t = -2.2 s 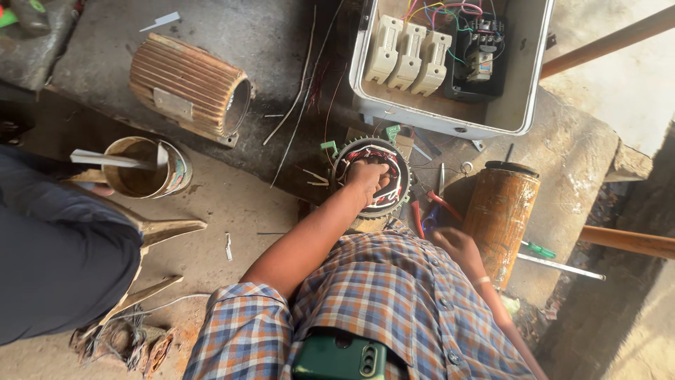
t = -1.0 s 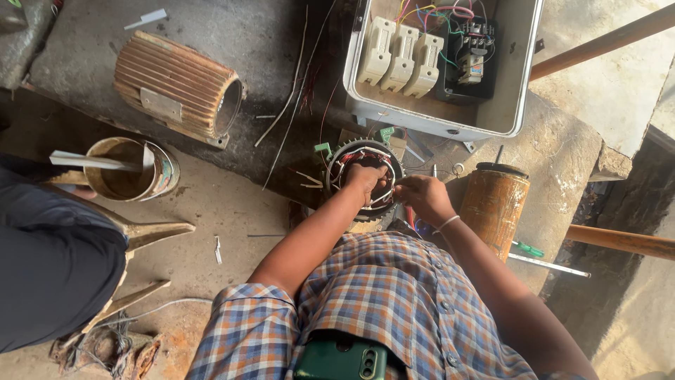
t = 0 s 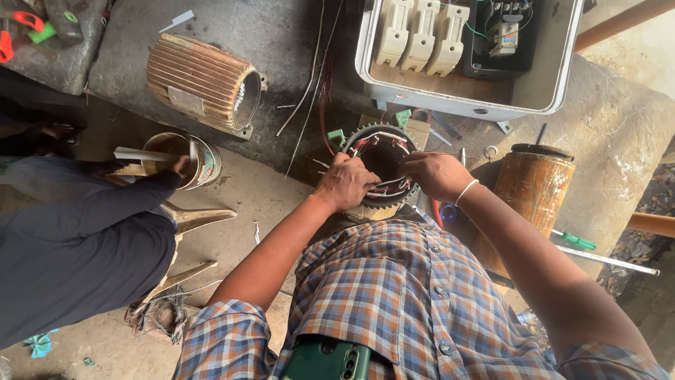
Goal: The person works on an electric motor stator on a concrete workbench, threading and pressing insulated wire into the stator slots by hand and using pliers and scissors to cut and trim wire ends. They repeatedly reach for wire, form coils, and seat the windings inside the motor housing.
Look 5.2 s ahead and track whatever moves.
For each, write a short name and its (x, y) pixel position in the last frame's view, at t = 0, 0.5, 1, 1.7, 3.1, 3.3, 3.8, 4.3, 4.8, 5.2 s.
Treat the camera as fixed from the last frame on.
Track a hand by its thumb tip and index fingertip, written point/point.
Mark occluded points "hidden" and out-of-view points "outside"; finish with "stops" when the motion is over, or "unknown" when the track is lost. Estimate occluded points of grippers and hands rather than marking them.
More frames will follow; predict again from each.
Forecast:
green motor stator with windings: (381, 165) (381, 165) (381, 165) (381, 165) (381, 165) (381, 165) (381, 165) (381, 165) (383, 170) (397, 182)
left hand: (369, 184)/(376, 184) (377, 185)/(380, 185) (374, 183)/(383, 188) (376, 183)/(385, 182) (370, 199)/(380, 188) (372, 200)/(385, 188) (373, 202)/(381, 185) (313, 169)/(298, 160) (342, 179)/(339, 170) (366, 154)/(371, 149)
right hand: (407, 177)/(398, 173) (407, 171)/(403, 169) (424, 180)/(407, 174) (407, 192)/(394, 182) (398, 209)/(391, 186) (402, 203)/(397, 183) (400, 198)/(387, 183) (428, 162)/(423, 141) (420, 117)/(414, 116) (466, 181)/(446, 173)

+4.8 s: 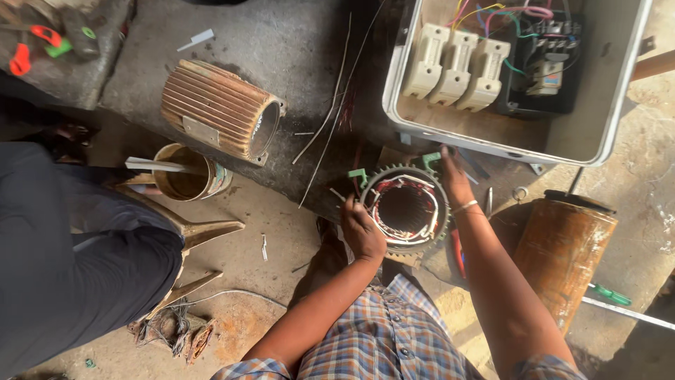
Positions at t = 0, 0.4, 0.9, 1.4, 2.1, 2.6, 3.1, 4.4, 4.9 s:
green motor stator with windings: (404, 208) (417, 217) (425, 226) (428, 228) (416, 218) stops
left hand: (357, 204)/(354, 193) (384, 181)/(389, 174) (446, 181)/(441, 179) (459, 191)/(464, 189) (429, 240)/(437, 239) (381, 237)/(398, 236) (405, 219)/(398, 218) (289, 230)/(286, 224) (463, 268)/(478, 221)
right hand: (442, 143)/(435, 140) (486, 212)/(466, 201) (469, 269)/(457, 256) (461, 255)/(479, 244) (452, 238)/(458, 224) (455, 228)/(453, 212) (444, 211)/(439, 203) (518, 174)/(521, 170) (499, 235)/(504, 214)

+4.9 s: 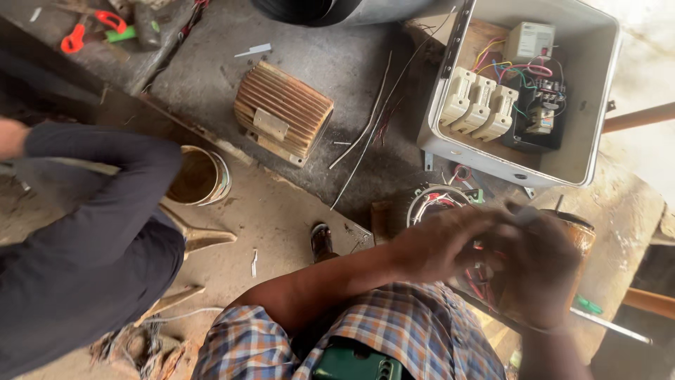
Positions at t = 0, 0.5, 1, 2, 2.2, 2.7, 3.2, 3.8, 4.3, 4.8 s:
blue-handled scissors: (517, 211) (428, 210) (400, 236) (345, 225) (345, 224) (346, 224) (355, 172) stops
long white insulation sleeve: (380, 116) (380, 116) (383, 139) (379, 137) (380, 135) (377, 131) (379, 125) stops
short white sleeve piece: hidden hidden hidden hidden hidden hidden (314, 220) (381, 217) (385, 208) (357, 217)
left hand: (491, 255)/(502, 217) (427, 197)/(434, 202) (350, 204)/(346, 200) (328, 215)/(331, 214) (326, 215)/(329, 214) (325, 215)/(328, 214) (309, 211)/(312, 211) (389, 235)/(395, 231) (395, 225)/(400, 225) (370, 233)/(371, 229)
right hand: (510, 235)/(513, 218) (440, 253)/(418, 234) (405, 272)/(399, 270) (361, 241)/(358, 245) (359, 240)/(356, 245) (363, 244)/(359, 243) (358, 207)/(357, 194) (393, 244)/(395, 240) (487, 245)/(482, 234) (423, 216)/(419, 212)

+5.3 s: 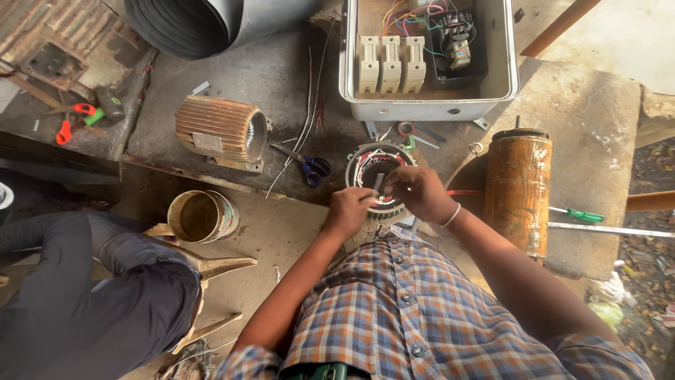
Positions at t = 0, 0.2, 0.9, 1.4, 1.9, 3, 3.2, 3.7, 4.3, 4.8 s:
blue-handled scissors: (302, 160) (302, 160) (302, 160) (302, 160) (302, 160) (302, 160) (302, 160) (302, 160) (302, 160) (316, 169)
short white sleeve piece: (376, 197) (368, 188) (339, 152) (342, 153) (355, 161) hidden hidden hidden hidden hidden
left hand: (374, 198)/(374, 191) (391, 199)/(390, 194) (355, 167)/(360, 167) (356, 169)/(361, 171) (368, 175)/(368, 175) (375, 204)/(373, 205) (371, 205)/(369, 204) (367, 207)/(366, 205) (352, 200)/(354, 191) (336, 182)/(322, 175)
right hand: (394, 189)/(389, 185) (399, 181)/(396, 177) (375, 187)/(374, 185) (370, 188)/(369, 186) (374, 199)/(371, 187) (466, 234)/(464, 227) (463, 230)/(460, 223) (456, 231)/(453, 226) (484, 234)/(480, 226) (539, 322)/(525, 296)

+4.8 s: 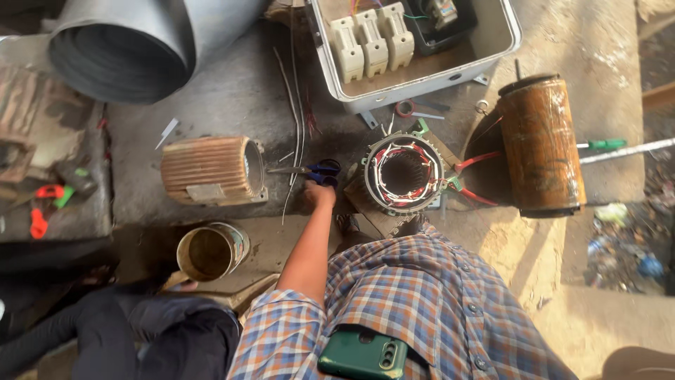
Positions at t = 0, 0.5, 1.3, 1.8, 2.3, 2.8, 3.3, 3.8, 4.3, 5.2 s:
blue-handled scissors: (308, 172) (314, 171) (512, 221) (648, 207) (542, 262) (495, 259) (477, 228) (484, 223) (475, 216) (477, 220)
left hand: (331, 177)/(313, 174) (329, 177)/(321, 175) (449, 211)/(481, 196) (542, 219)/(559, 201) (417, 200)/(424, 187) (431, 221)/(436, 222) (425, 215)/(434, 214) (426, 215)/(433, 215) (430, 211)/(434, 212) (425, 208)/(429, 208)
right hand: (589, 272)/(566, 248) (603, 337)/(570, 295) (653, 209)/(585, 147) outside (546, 224)/(534, 206) (471, 230)/(475, 221) (468, 206)/(463, 198) (438, 234)/(449, 227) (431, 230)/(443, 218) (428, 226)/(438, 214)

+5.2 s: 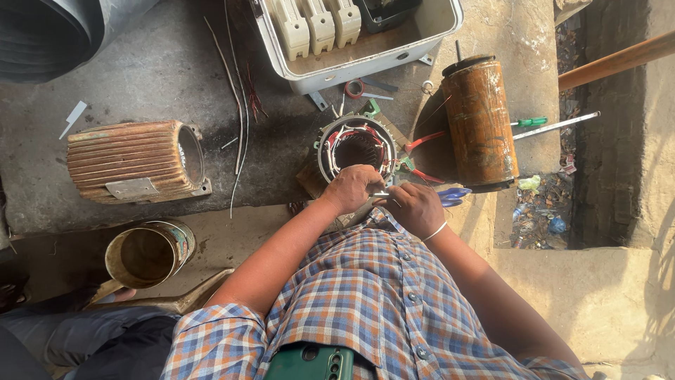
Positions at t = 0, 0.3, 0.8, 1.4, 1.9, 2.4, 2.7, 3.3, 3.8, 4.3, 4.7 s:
blue-handled scissors: (424, 196) (424, 197) (443, 195) (430, 210) (423, 229) (404, 225) (409, 235) (414, 232) (454, 209) (431, 243) (404, 227)
short white sleeve piece: (381, 194) (383, 193) (384, 197) (391, 193) (390, 195) (399, 195) (399, 196) (401, 198) (400, 200) (403, 195) hidden
left hand: (374, 188)/(379, 188) (374, 187)/(379, 188) (378, 191)/(381, 189) (377, 186)/(385, 187) (381, 189)/(385, 190) (389, 199)/(389, 190) (388, 200)/(389, 192) (388, 195)/(393, 192) (386, 192)/(399, 194) (395, 197)/(396, 192) (391, 196)/(392, 190)
right hand: (378, 205)/(387, 193) (379, 203)/(390, 193) (385, 214)/(404, 206) (384, 203)/(398, 198) (398, 213)/(400, 212) (402, 208)/(405, 194) (409, 210)/(415, 197) (406, 209)/(410, 196) (406, 211)/(404, 197) (420, 210)/(432, 204) (399, 189)/(408, 192)

